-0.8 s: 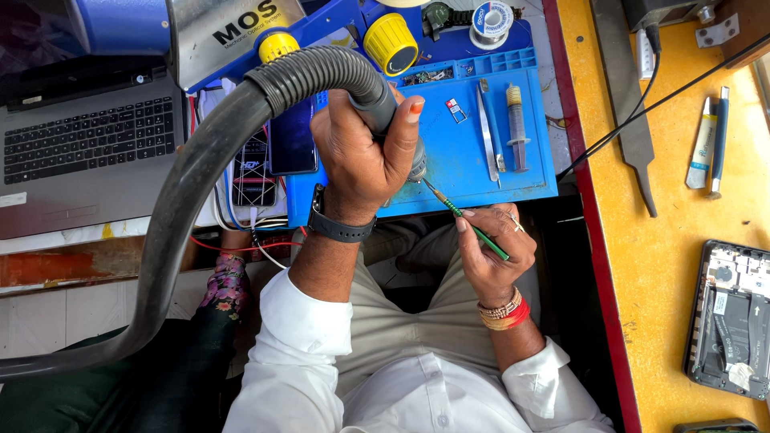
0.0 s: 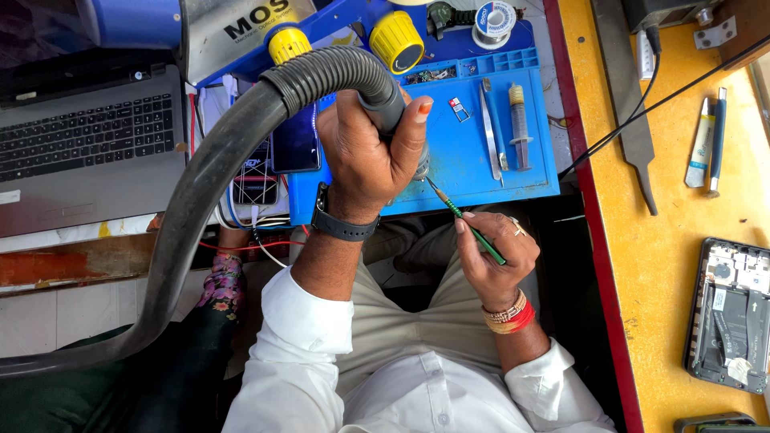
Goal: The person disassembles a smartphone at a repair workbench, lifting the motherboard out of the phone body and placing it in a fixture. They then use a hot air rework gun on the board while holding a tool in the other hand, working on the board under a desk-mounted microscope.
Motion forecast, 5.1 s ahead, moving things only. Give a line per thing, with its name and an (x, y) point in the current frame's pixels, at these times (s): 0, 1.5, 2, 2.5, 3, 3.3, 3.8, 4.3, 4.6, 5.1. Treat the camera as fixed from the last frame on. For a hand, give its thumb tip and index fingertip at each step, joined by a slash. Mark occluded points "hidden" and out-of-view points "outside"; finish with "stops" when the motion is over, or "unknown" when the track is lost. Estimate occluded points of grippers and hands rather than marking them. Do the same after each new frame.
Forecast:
grey hot air gun with black hose: (390, 123) (390, 122) (392, 122) (391, 121) (387, 119) (386, 118) (382, 117) (381, 114) (382, 110) (385, 108)
green-handled precision blade tool: (468, 225) (467, 224) (465, 225) (464, 226) (477, 226) (476, 226) (476, 226) (480, 226) stops
left hand: (428, 102)/(397, 94) (424, 103)/(393, 94) (428, 104)/(396, 91) (427, 102)/(396, 94) (426, 101)/(391, 88) (425, 99)/(389, 88) (419, 100)/(384, 86) (417, 95)/(385, 85) (418, 88)/(385, 80) (422, 86)/(390, 79)
right hand: (461, 217)/(469, 216) (460, 221)/(469, 217) (456, 221)/(465, 218) (456, 222)/(465, 219) (470, 219)/(476, 216) (469, 218)/(475, 219) (470, 219)/(475, 220) (474, 219)/(477, 220) stops

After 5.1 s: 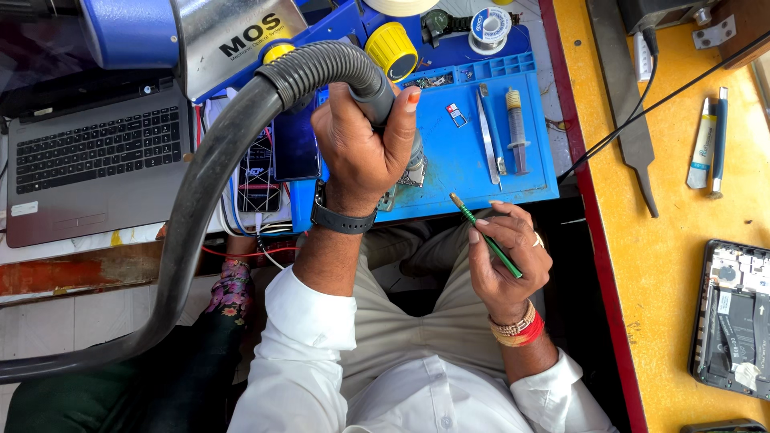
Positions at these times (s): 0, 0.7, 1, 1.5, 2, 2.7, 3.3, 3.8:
grey hot air gun with black hose: (381, 117) (323, 182) (149, 294) (65, 356) (30, 366) (40, 365) outside (46, 337)
green-handled precision blade tool: (484, 232) (482, 192) (451, 168) stops
flux syringe with yellow cap: (516, 131) (516, 131) (516, 131) (516, 131) (513, 122) (502, 175) (490, 186) (486, 180)
left hand: (417, 95)/(385, 89) (350, 175)/(314, 127) (104, 343)/(117, 262) outside/(39, 331) outside/(13, 338) outside/(15, 342) outside (17, 415)/(29, 317)
right hand: (477, 224)/(480, 225) (480, 194)/(484, 198) (453, 177)/(456, 184) (491, 170)/(501, 147) (490, 165)/(487, 130) (521, 228)/(489, 184) (524, 180)/(476, 183) (518, 173)/(475, 175)

